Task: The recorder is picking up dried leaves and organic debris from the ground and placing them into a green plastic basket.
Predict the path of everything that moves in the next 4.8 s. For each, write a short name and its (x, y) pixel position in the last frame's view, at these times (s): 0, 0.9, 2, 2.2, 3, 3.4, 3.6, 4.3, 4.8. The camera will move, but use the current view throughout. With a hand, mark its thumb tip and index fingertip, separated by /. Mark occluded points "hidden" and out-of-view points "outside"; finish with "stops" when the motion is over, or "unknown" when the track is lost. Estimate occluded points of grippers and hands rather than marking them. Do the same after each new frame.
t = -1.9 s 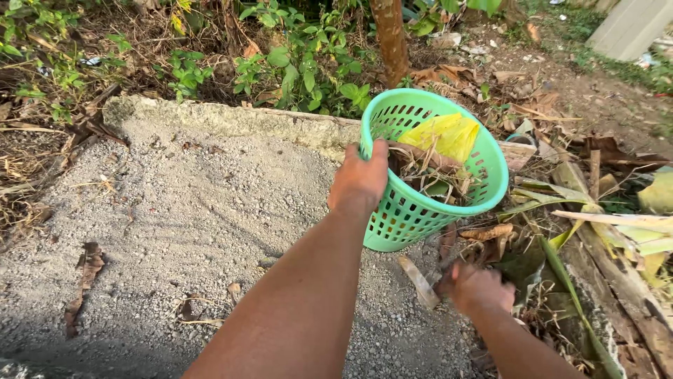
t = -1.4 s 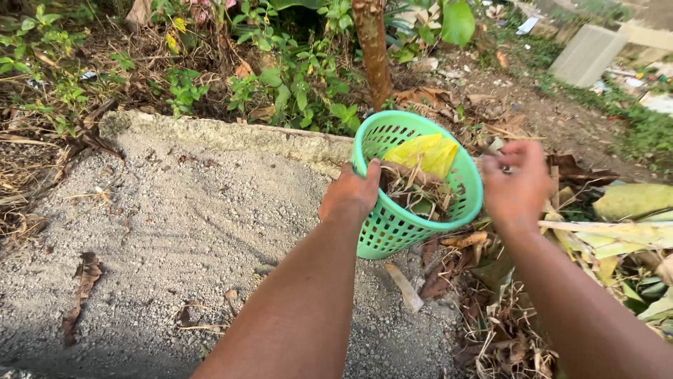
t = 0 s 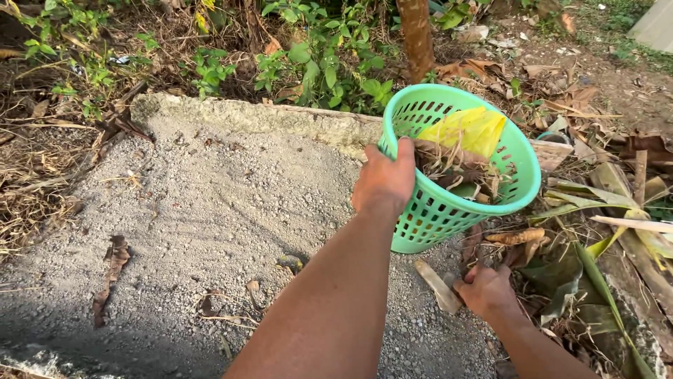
pale dried leaf strip: (437, 285) (437, 285) (437, 285) (437, 285) (437, 285) (437, 285) (437, 285) (446, 289) (455, 257)
curled orange-brown leaf: (515, 236) (515, 236) (494, 258) (491, 260) (507, 155) (471, 172) (474, 169) (466, 166) (470, 164)
dark brown dried leaf: (470, 276) (469, 142) (455, 172) (456, 170) (463, 176) (455, 179) (455, 176) (444, 175) (450, 172)
ragged brown leaf strip: (472, 243) (472, 243) (472, 243) (472, 243) (472, 243) (472, 243) (472, 243) (479, 241) (495, 234)
left hand: (406, 140)/(373, 153) (419, 144)/(381, 151) (407, 147)/(378, 158) (407, 147)/(379, 159) (420, 141)/(388, 162) (416, 142)/(388, 161) (415, 138)/(382, 155) (410, 135)/(366, 149) (413, 133)/(370, 146)
right hand: (453, 282)/(464, 288) (476, 165)/(477, 131) (506, 279)/(491, 243) (512, 271)/(500, 249) (502, 146)/(525, 135) (572, 159)/(571, 156) (581, 235)/(586, 238) (451, 278)/(465, 253) (489, 244)/(497, 236)

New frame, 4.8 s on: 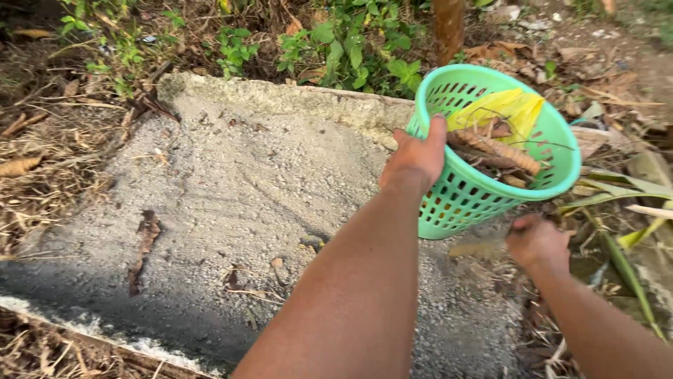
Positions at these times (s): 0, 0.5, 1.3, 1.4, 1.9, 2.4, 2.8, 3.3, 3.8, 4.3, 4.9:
pale dried leaf strip: (478, 247) (609, 127) (514, 122) (515, 128) (506, 129) (513, 129) (518, 133) (514, 132) (507, 128) (511, 129) (506, 147)
curled orange-brown leaf: (502, 152) (495, 154) (494, 152) (493, 151) (489, 150) (493, 152) (471, 147) (496, 153) (497, 152) (497, 154) hidden
ragged brown leaf strip: (520, 225) (652, 10) (485, 110) (481, 111) (475, 111) (481, 112) (488, 113) (483, 111) (478, 108) (481, 111) (482, 121)
long reddish-brown dried leaf: hidden hidden hidden hidden (562, 265) (563, 267) (563, 267) (563, 267) (503, 257) (610, 195) (521, 183)
left hand: (441, 118)/(392, 132) (434, 124)/(397, 137) (432, 122)/(398, 134) (431, 119)/(396, 135) (430, 117)/(388, 129) (432, 121)/(395, 131) (434, 125)/(400, 135) (433, 121)/(397, 133) (432, 118)/(394, 130) (435, 121)/(398, 133) (436, 128)/(404, 142)
right hand: (511, 236)/(519, 228) (630, 85)/(631, 73) (591, 199)/(590, 203) (553, 246)/(547, 241) (530, 328)/(516, 290) (583, 175)/(588, 175) (489, 166)/(474, 164) (539, 240)/(559, 208) (501, 285)/(502, 246) (578, 206)/(600, 193) (498, 184)/(494, 160)

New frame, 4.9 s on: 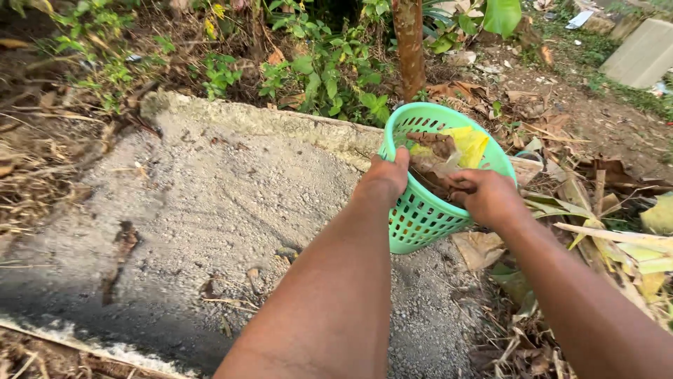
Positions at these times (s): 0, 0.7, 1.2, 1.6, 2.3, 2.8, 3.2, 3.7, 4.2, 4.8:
green plastic basket: (443, 177) (442, 175) (445, 172) (405, 135) (257, 102) (267, 104) (272, 108) (256, 104) stops
pale dried leaf strip: (448, 164) (442, 163) (448, 158) (426, 110) (267, 85) (272, 91) (274, 92) (263, 87) (269, 87) (269, 89)
ragged brown leaf strip: (432, 143) (429, 141) (433, 139) (403, 93) (238, 65) (244, 69) (244, 70) (233, 66) (241, 65) (241, 68)
long reddish-brown dried leaf: (436, 184) (450, 176) (446, 172) (418, 132) (251, 110) (255, 116) (254, 123) (246, 113) (253, 112) (254, 114)
left hand: (401, 149)/(375, 160) (402, 154)/(394, 168) (397, 147)/(392, 170) (364, 108)/(365, 126) (203, 88)/(209, 103) (211, 92)/(214, 110) (214, 97)/(209, 111) (199, 92)/(208, 100) (205, 103)/(201, 108) (205, 102)/(202, 105)
right hand: (456, 201)/(452, 179) (445, 177)/(450, 174) (445, 172)/(447, 172) (455, 107)/(471, 110) (278, 197)/(293, 192) (254, 272)/(255, 238) (259, 275)/(255, 250) (254, 276)/(252, 266) (342, 128)/(349, 122) (311, 215)/(314, 225)

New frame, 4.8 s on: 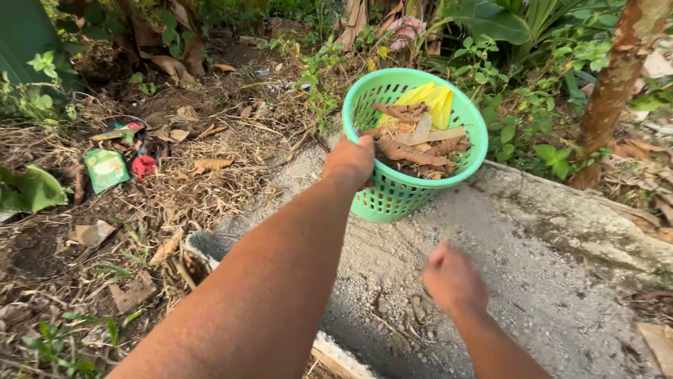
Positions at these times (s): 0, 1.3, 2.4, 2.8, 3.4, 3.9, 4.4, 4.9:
green plastic basket: (411, 143) (414, 144) (419, 143) (430, 143) (616, 191) outside outside outside
pale dried leaf strip: (422, 131) (424, 132) (428, 134) (440, 134) (658, 181) outside outside outside
ragged brown leaf strip: (400, 112) (403, 113) (408, 113) (418, 112) (615, 149) outside outside outside
long reddish-brown dried leaf: (411, 154) (412, 156) (416, 158) (429, 158) (626, 200) outside outside outside
small yellow-green leaf scrap: (452, 294) (452, 294) (434, 281) (565, 123) hidden hidden hidden hidden
left hand: (365, 139)/(359, 141) (370, 140)/(362, 141) (373, 145)/(359, 140) (388, 137)/(380, 147) (574, 159)/(556, 179) (616, 272)/(598, 285) (628, 269)/(598, 271) (631, 272)/(599, 270)
right hand: (438, 255)/(438, 266) (472, 293)/(481, 270) (432, 284)/(433, 287) (567, 130)/(595, 126) outside outside outside outside

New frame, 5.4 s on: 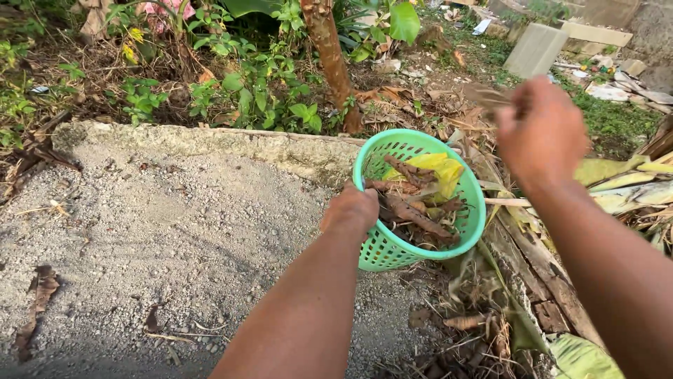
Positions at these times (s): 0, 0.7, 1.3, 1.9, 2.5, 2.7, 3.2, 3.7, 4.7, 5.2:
bunch of dried leaves and straw: (494, 105) (411, 201) (411, 206) (414, 203) (413, 207) (413, 207) hidden hidden hidden hidden
ribbed orange rolled leaf: (464, 321) (464, 321) (464, 321) (452, 320) hidden hidden hidden (400, 216) stops
handful of dark dead leaves: hidden hidden hidden hidden hidden hidden hidden hidden (439, 334) (465, 162)
left hand: (368, 192)/(355, 194) (368, 187)/(354, 190) (366, 187)/(352, 186) (364, 186)/(348, 187) (362, 188)/(346, 185) (362, 188)/(342, 180) (362, 191)/(340, 179) (362, 190)/(343, 181) (357, 182)/(340, 180) (358, 184)/(340, 180)
right hand: (500, 114)/(516, 111) (420, 218)/(426, 199) (450, 208)/(452, 187) (454, 355)/(445, 311) (457, 266)/(464, 264) (479, 250)/(488, 256) (402, 213)/(399, 207) (500, 240)/(491, 240) (437, 312)/(443, 299) (459, 156)/(468, 136)

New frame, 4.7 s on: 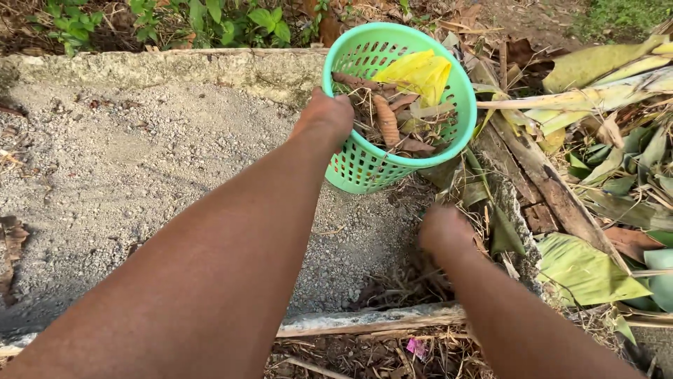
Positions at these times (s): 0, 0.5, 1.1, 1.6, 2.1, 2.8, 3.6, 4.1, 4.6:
handful of dark dead leaves: (433, 251) (464, 58) (403, 126) (404, 133) (404, 133) hidden hidden hidden hidden
clump of dry grass and leaves: hidden hidden (455, 237) (458, 239) (483, 161) (385, 113) (400, 120) stops
left hand: (339, 96)/(321, 97) (341, 98)/(322, 98) (346, 106)/(326, 103) (338, 101)/(319, 100) (339, 101)/(319, 99) (342, 102)/(324, 102) (340, 100)/(319, 104) (339, 107)/(312, 97) (343, 109)/(321, 109)
right hand: (431, 230)/(437, 218) (457, 52)/(468, 24) (435, 81)/(427, 68) (462, 248)/(466, 230) (509, 111)/(503, 113) (369, 124)/(367, 100) (509, 131)/(507, 145) (398, 279)/(403, 241) (436, 229)/(433, 215)

